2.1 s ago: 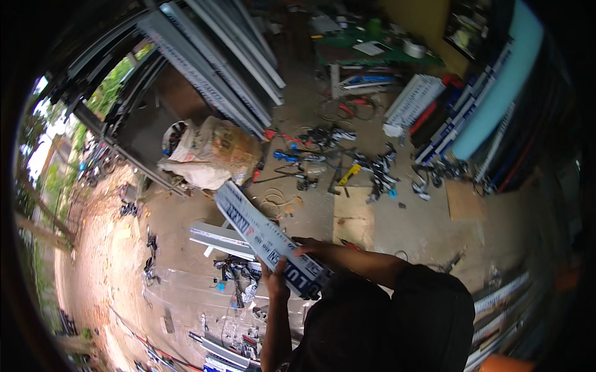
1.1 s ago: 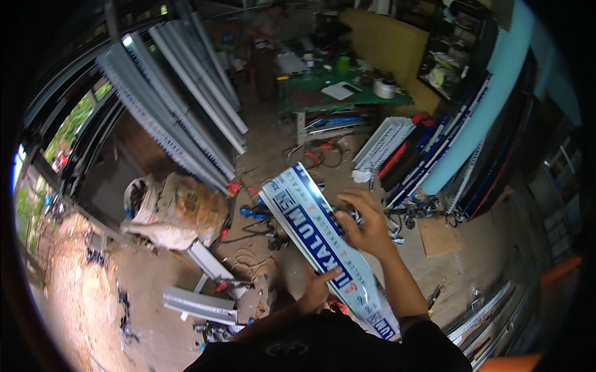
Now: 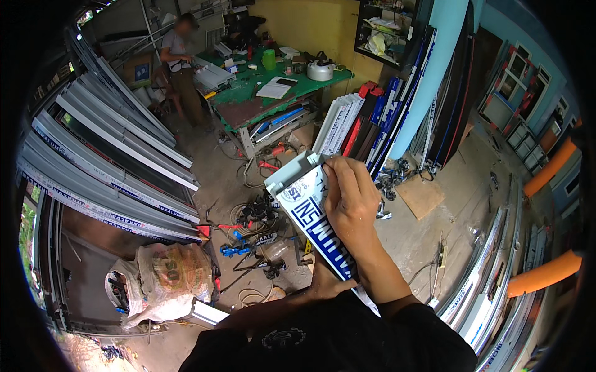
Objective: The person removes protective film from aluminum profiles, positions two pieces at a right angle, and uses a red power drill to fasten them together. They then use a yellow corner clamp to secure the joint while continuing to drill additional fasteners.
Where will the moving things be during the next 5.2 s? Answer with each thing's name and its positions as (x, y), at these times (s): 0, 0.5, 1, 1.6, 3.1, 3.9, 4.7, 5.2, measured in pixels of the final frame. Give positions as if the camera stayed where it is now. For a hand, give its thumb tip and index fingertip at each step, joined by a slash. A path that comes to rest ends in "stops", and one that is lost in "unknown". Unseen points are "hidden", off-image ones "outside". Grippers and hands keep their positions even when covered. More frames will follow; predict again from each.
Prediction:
aluminum profile with bare white face: (331, 249) (339, 234) (341, 235) (342, 243) (330, 245) (321, 236) (291, 255) (286, 259)
strip of black-backed protective film: (319, 223) (329, 205) (330, 211) (329, 223) (316, 220) (327, 234) (307, 262) (296, 263)
left hand: (356, 283)/(337, 241) (364, 264)/(352, 231) (367, 266)/(347, 230) (366, 273)/(336, 236) (355, 265)/(335, 235) (336, 257)/(324, 235) (288, 264)/(304, 250) (263, 252)/(280, 241)
right hand: (334, 171)/(334, 162) (338, 156)/(341, 150) (343, 162)/(345, 157) (340, 167)/(340, 161) (322, 199)/(321, 194) (330, 254)/(330, 240) (320, 271)/(313, 252) (316, 271)/(303, 255)

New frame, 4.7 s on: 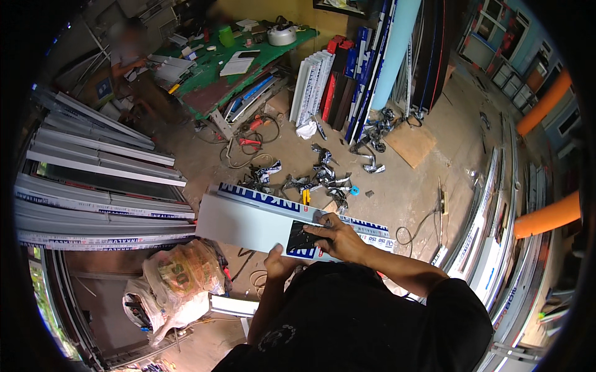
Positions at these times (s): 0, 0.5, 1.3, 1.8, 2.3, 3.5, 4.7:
aluminum profile with bare white face: (284, 236) (281, 241) (244, 237) (207, 235) (187, 251) (254, 175) (272, 137)
aluminum profile wrapped in printed film: (298, 207) (295, 214) (257, 205) (221, 200) (182, 222) (245, 154) (269, 133)
strip of black-backed protective film: (304, 238) (295, 241) (302, 236) (325, 213) (483, 172) (420, 242) (420, 242)
left hand: (283, 247)/(297, 228) (256, 239)/(271, 223) (190, 243)/(198, 227) (154, 248)/(160, 234) (141, 277)/(141, 262) (192, 178)/(196, 164) (227, 141)/(228, 136)
right hand: (318, 246)/(306, 229) (314, 247)/(297, 234) (379, 240)/(358, 233) (425, 198)/(412, 190) (521, 209)/(525, 214) (454, 195)/(459, 198) (316, 78)/(310, 73)

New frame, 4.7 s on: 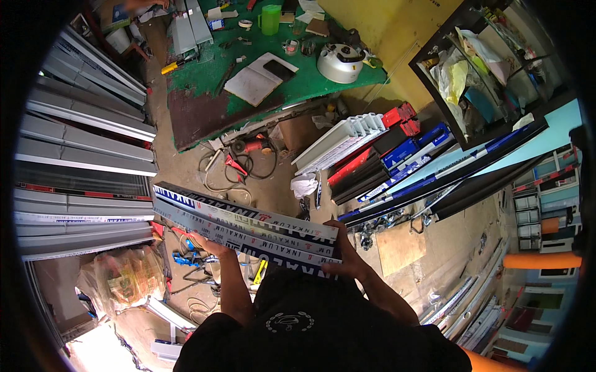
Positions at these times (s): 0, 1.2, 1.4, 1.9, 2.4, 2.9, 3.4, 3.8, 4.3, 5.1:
aluminum profile with bare white face: (244, 245) (246, 251) (240, 263) (234, 271) (216, 211) (266, 179) (291, 144) (294, 147) (296, 155) (308, 152)
aluminum profile wrapped in printed film: (247, 219) (312, 154) (316, 154) (309, 156) (313, 152) stops
left hand: (188, 233)/(193, 213) (223, 300)/(219, 288) (217, 304)/(215, 299) (216, 295)/(214, 295) (207, 243)/(196, 241) (225, 252)/(219, 234) (283, 246)/(278, 248) (324, 294)/(328, 292) (326, 255)/(327, 257) (330, 263)/(329, 266)
right hand: (321, 271)/(326, 224) (332, 136)/(331, 128) (327, 140)/(328, 133) (319, 144)/(323, 134) (326, 138)/(327, 122) (307, 150)/(298, 150) (309, 128)/(307, 127) (303, 122)/(312, 119) (312, 131)/(310, 132) (338, 136)/(331, 136)

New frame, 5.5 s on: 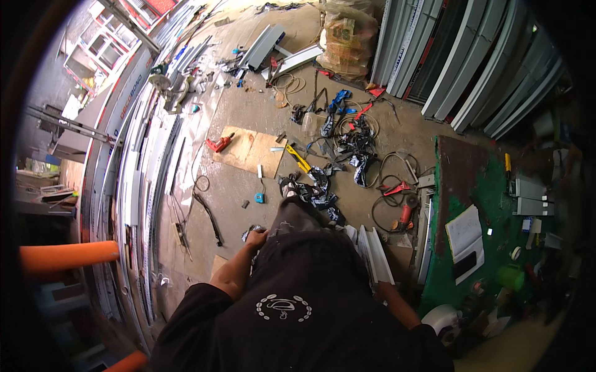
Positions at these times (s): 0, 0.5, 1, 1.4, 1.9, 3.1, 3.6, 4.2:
left hand: (269, 230)/(268, 233) (279, 234)/(275, 235) (278, 253)/(275, 255) (280, 242)/(278, 240) (263, 222)/(264, 221) (261, 188)/(262, 188) (291, 172)/(290, 173) (317, 170)/(314, 173)
right hand: (375, 298)/(380, 291) (386, 285)/(391, 281) (386, 228)/(385, 221) (379, 241)/(378, 236) (358, 202)/(359, 196) (366, 214)/(369, 216) (446, 263)/(454, 276) (448, 265)/(454, 269)

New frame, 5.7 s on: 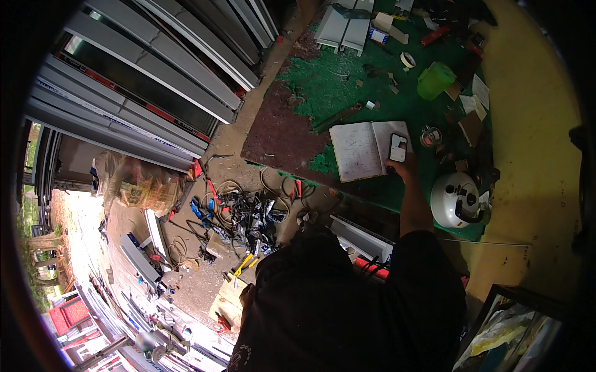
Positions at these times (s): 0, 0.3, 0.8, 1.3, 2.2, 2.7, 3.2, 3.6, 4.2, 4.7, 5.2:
black smartphone: (398, 150) (397, 150) (397, 149) (397, 149) (405, 104) (423, 77) (422, 78) (423, 80) (421, 86) (419, 89) (414, 99)
right hand: (389, 162)/(395, 156) (387, 163)/(398, 152) (389, 163)/(398, 154) (388, 163)/(401, 155) (393, 124)/(410, 112) (407, 98)/(434, 83) (407, 99)/(434, 83) (408, 100)/(434, 84) (408, 104)/(431, 90) (406, 107)/(431, 93) (401, 117)/(419, 102)

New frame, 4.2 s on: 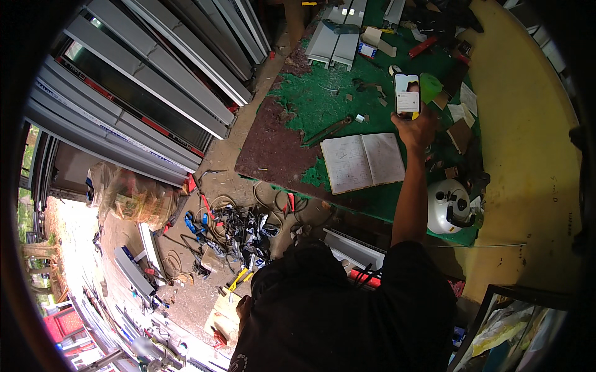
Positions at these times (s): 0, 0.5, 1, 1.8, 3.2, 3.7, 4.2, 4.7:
black smartphone: (407, 97) (405, 100) (401, 110) (388, 144) (381, 171) hidden hidden hidden
left hand: (248, 296)/(251, 298) (248, 295)/(251, 299) (249, 296)/(253, 301) (251, 297)/(252, 301) (262, 299)/(264, 298) (281, 313)/(284, 311) (267, 318)/(268, 317) (281, 322)/(282, 319)
right hand: (396, 116)/(418, 101) (395, 118)/(418, 104) (390, 129)/(407, 113) (381, 162)/(398, 148) (275, 260)/(261, 255) (265, 263)/(255, 260) (255, 269)/(249, 264) (242, 255)/(240, 247)

